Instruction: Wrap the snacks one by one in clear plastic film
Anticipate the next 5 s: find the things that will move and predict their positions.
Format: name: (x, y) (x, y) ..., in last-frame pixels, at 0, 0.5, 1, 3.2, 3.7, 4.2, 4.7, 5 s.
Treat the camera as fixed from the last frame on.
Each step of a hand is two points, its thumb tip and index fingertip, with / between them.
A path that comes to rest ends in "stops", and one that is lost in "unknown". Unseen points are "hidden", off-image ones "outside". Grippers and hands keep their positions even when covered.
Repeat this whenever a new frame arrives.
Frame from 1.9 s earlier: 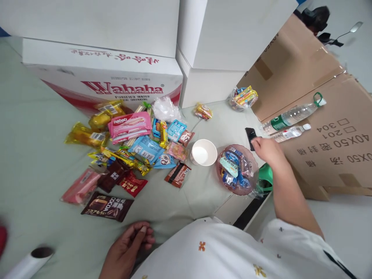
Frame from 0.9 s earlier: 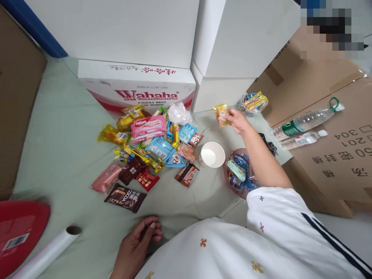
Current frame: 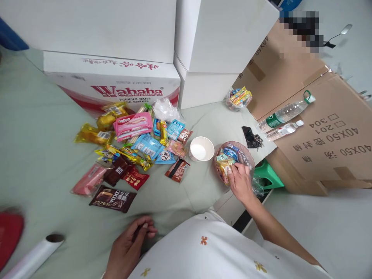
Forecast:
film-wrapped yellow snack: (226, 167) (210, 114) stops
pink bowl of snacks: (234, 163) (235, 164) (228, 133) (217, 113) stops
clear plastic film sheet: hidden hidden hidden hidden hidden hidden (168, 110) (185, 153)
right hand: (229, 171)/(226, 164) (235, 186)/(235, 176) (230, 150)/(229, 150) (234, 99)/(235, 103) (247, 86)/(241, 88) (194, 123)/(192, 124) (167, 108)/(167, 107) (186, 152)/(184, 151)

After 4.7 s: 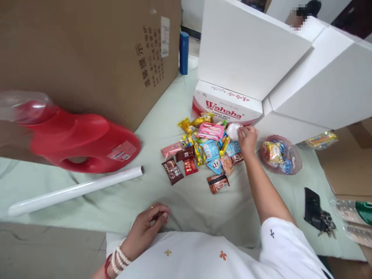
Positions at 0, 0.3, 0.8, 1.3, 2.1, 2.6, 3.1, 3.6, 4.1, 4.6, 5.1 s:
clear plastic film sheet: (239, 132) (235, 172) (207, 185) (192, 190) (184, 199) (193, 195) (196, 206) (198, 214) (215, 216) (216, 216) (206, 203)
left hand: (169, 212)/(169, 217) (181, 195)/(182, 200) (197, 187)/(194, 187) (187, 184)/(185, 189) (174, 181)/(171, 192) (163, 206)/(174, 201) (173, 225)/(180, 209) (191, 212)/(197, 209) (209, 194)/(210, 193) (206, 186)/(202, 188) (187, 178)/(185, 177)
right hand: (240, 130)/(239, 129) (237, 173)/(235, 170) (226, 187)/(224, 187) (200, 185)/(198, 182) (200, 198)/(193, 198) (215, 197)/(213, 192) (212, 191)/(210, 189) (208, 198)/(209, 198) (210, 207)/(207, 195) (215, 207)/(211, 200) (219, 213)/(217, 204)

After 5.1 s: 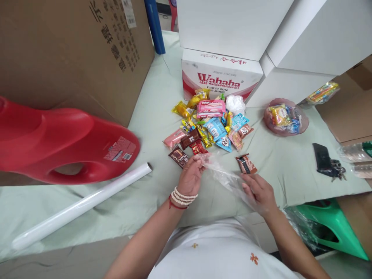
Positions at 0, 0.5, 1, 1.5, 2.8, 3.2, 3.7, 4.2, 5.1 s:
clear plastic film sheet: (228, 179) (221, 178) (214, 191) (214, 192) (219, 170) (222, 178) (218, 185) (220, 189) (226, 187)
orange and black snack packet: (246, 164) (246, 164) (246, 164) (246, 164) (246, 164) (246, 164) (246, 164) (247, 166) (277, 158)
left hand: (202, 160)/(200, 161) (186, 168)/(187, 171) (185, 161)/(184, 167) (180, 166)/(182, 171) (224, 178)/(221, 183) (223, 183)/(221, 184) (191, 185)/(189, 184) (203, 191)/(208, 185) (207, 205)/(206, 176)
right hand: (243, 185)/(239, 177) (240, 185)/(229, 167) (263, 209)/(257, 203) (216, 186)/(219, 187) (227, 195)/(217, 191) (223, 185)/(223, 187) (242, 176)/(244, 179) (244, 181)/(246, 183) (277, 161)/(279, 157)

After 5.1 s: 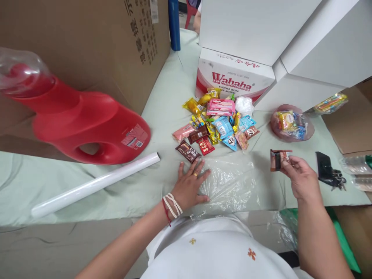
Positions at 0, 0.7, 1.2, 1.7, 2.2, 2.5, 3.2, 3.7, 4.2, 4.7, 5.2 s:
clear plastic film sheet: (228, 184) (222, 188) stops
orange and black snack packet: (281, 160) (223, 176) stops
pink Nabati wafer packet: (221, 108) (221, 108) (221, 108) (221, 108) (221, 108) (221, 108) (211, 131) (206, 132) stops
light blue snack packet: (246, 122) (246, 122) (246, 122) (246, 122) (246, 122) (246, 122) (246, 122) (253, 122) (257, 126) (261, 132) (265, 137)
light blue snack packet with white label: (223, 127) (223, 127) (223, 127) (223, 127) (223, 125) (233, 130) (236, 136) stops
clear packet of orange snack: (241, 139) (241, 139) (242, 142) (242, 144) (247, 147) (250, 149) (258, 155) stops
brown snack packet with round logo: (251, 132) (251, 132) (251, 132) (251, 132) (251, 132) (251, 132) (251, 132) (258, 134) (263, 136) (258, 130) (260, 131)
left hand: (209, 199)/(210, 172) (201, 186)/(201, 168) (190, 182)/(193, 165) (193, 187)/(198, 172) (195, 190)/(199, 173) (195, 190)/(199, 174) (194, 190)/(199, 174) (194, 189)/(198, 174) (194, 189)/(198, 174) (189, 190)/(196, 177) (183, 188)/(189, 174)
right hand: (280, 163)/(283, 160) (224, 153)/(220, 152) (223, 134)/(220, 125) (241, 148)/(243, 139) (225, 135)/(222, 125) (232, 139)/(228, 132) (213, 135)/(218, 124) (249, 123)/(249, 120) (261, 130)/(261, 130) (258, 123)/(258, 124) (276, 135)/(271, 133)

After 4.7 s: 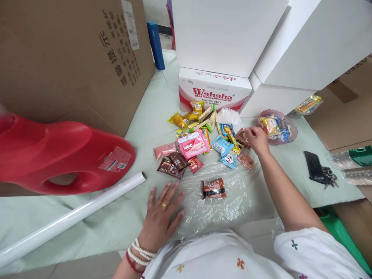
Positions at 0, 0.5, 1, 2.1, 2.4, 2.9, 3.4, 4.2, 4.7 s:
clear plastic film sheet: (215, 201) (215, 201) (215, 201) (215, 201) (215, 201) (210, 202) (212, 195) (209, 186) (216, 191)
orange and black snack packet: (213, 188) (213, 188) (213, 188) (205, 190) (213, 193) (207, 198) (207, 198) hidden hidden
yellow and black snack packet: hidden hidden hidden (213, 190) (220, 193) (215, 198) stops
light blue snack packet: (246, 139) (250, 143) hidden (255, 157) stops
left hand: (178, 209)/(184, 194) (172, 208)/(176, 192) (182, 214)/(190, 199) (193, 196)/(202, 185) (200, 199)/(203, 183) (176, 231)/(198, 213) (187, 214)/(190, 214) (208, 210)/(215, 201) (208, 211)/(215, 199)
right hand: (243, 131)/(244, 131) (260, 141)/(257, 139) (240, 147)/(237, 144) (213, 202)/(206, 181) (220, 200)/(211, 184) (226, 222)/(219, 198) (236, 207)/(231, 207) (218, 188)/(220, 192) (208, 175)/(206, 163)

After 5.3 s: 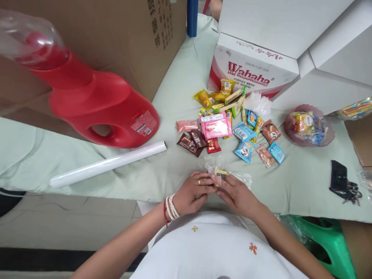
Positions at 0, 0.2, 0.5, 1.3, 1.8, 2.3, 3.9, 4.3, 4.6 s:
clear plastic film sheet: (227, 174) (225, 177) (226, 180) (225, 178) (227, 173) (228, 175) (339, 119) (323, 122) (320, 121)
yellow and black snack packet: (220, 176) (218, 177) (217, 179) (217, 177) (218, 169) (219, 171) (339, 119) (320, 122) (320, 121)
left hand: (207, 193)/(218, 189) (203, 170)/(200, 149) (201, 174)/(210, 174) (214, 177)/(210, 179) (216, 176)/(219, 174) (216, 172)/(210, 155) (176, 192)/(178, 188) (174, 192)/(178, 189) (170, 194)/(176, 194)
right hand: (220, 191)/(210, 177) (221, 189)/(208, 181) (223, 190)/(207, 186) (220, 191)/(208, 189) (220, 188)/(213, 187) (235, 178)/(241, 168) (353, 111)/(342, 111) (329, 113)/(324, 119) (292, 143)/(289, 142)

